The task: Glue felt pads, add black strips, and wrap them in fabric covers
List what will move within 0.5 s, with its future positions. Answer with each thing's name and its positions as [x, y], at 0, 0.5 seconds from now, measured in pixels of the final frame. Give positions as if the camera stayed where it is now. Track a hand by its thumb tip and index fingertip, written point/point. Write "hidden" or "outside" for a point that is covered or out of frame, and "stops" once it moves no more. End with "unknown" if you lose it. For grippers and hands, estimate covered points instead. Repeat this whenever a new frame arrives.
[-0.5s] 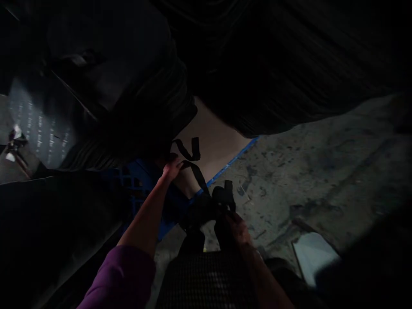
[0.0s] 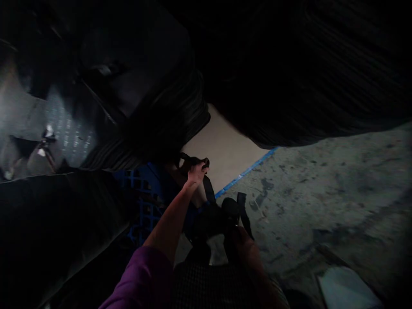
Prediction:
black fabric strip: [210, 193] [173, 172]
left hand: [207, 168]/[207, 166] outside
right hand: [235, 233]/[233, 229] [233, 256]/[231, 247]

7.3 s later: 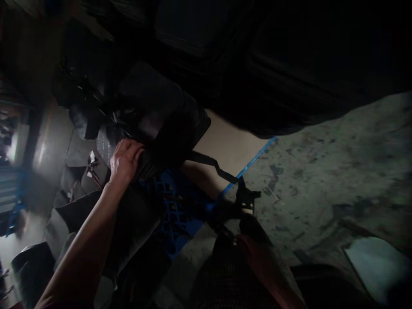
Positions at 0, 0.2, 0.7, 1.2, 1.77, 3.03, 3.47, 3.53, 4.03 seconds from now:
black fabric strip: [214, 164] [214, 164] [214, 164] [214, 164] [205, 168] [218, 169] [226, 159] [226, 159] [226, 165]
left hand: [145, 151]/[146, 147] [146, 146]/[146, 139] [146, 160]/[142, 141] [191, 238]/[195, 229] [219, 242]/[218, 234] [206, 161]/[210, 156] [209, 159]/[215, 155] [209, 160]/[214, 154] [210, 162]/[211, 154]
right hand: [241, 244]/[234, 240] [242, 251]/[233, 245] [245, 250]/[236, 243] [235, 207]/[233, 205] [227, 175]/[227, 176] [228, 177]/[229, 177] [233, 167]/[233, 169] [233, 168]/[233, 169] [244, 174]/[243, 171]

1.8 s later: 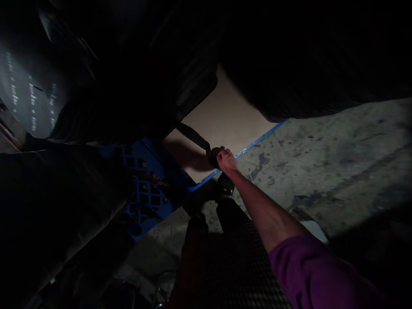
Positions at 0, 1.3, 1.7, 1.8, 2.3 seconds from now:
black fabric strip: [201, 142] [221, 145] [236, 133] [235, 133] [234, 140]
left hand: [204, 235]/[203, 225] [199, 134]/[204, 130] [205, 133]/[212, 128] [204, 134]/[212, 126] [204, 137]/[207, 127]
right hand: [220, 156]/[218, 158] [222, 158]/[223, 158] [229, 148]/[230, 150] [229, 148]/[229, 150] [243, 157]/[242, 153]

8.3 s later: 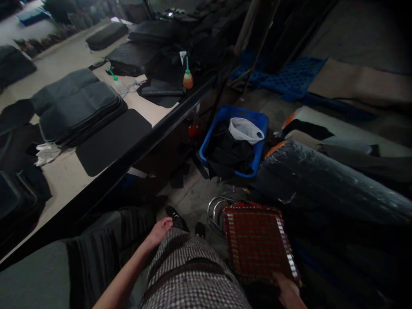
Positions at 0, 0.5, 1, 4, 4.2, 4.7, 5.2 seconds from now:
stack of dark gray fabric covers: [16, 206] [16, 206] [16, 206] [64, 192] [44, 196] [38, 202] [63, 188]
left hand: [175, 224]/[175, 223] [128, 199]/[131, 198] [107, 177]/[111, 177] unknown

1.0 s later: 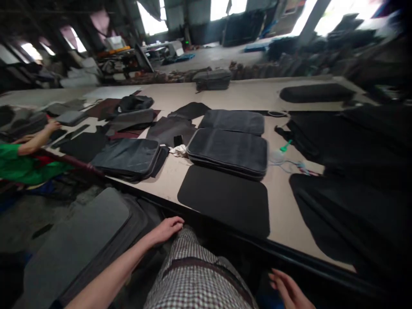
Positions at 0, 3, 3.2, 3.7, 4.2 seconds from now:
stack of dark gray fabric covers: [126, 156] [156, 169] [148, 165] [144, 167] [157, 176]
right hand: [275, 280]/[273, 272] [168, 157]/[171, 160] [170, 158]/[173, 161] [164, 158]/[167, 162] [174, 173]/[180, 174]

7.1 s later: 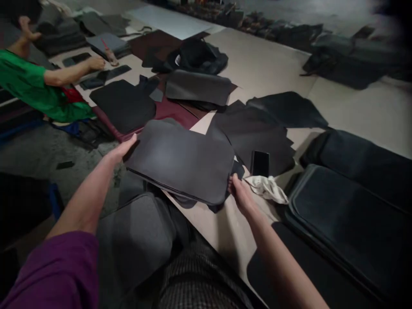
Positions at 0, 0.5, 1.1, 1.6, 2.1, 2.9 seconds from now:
stack of dark gray fabric covers: [182, 161] [183, 160] [181, 165] [167, 163] [172, 154] [172, 154]
left hand: [137, 136]/[142, 145] [179, 176]/[176, 182] [180, 205]/[177, 205] [182, 204]/[179, 209] [186, 223]/[184, 219] [275, 261]/[262, 239]
right hand: [235, 176]/[225, 178] [207, 134]/[206, 136] [179, 133]/[188, 139] [178, 136]/[187, 138] [214, 176]/[210, 170] outside

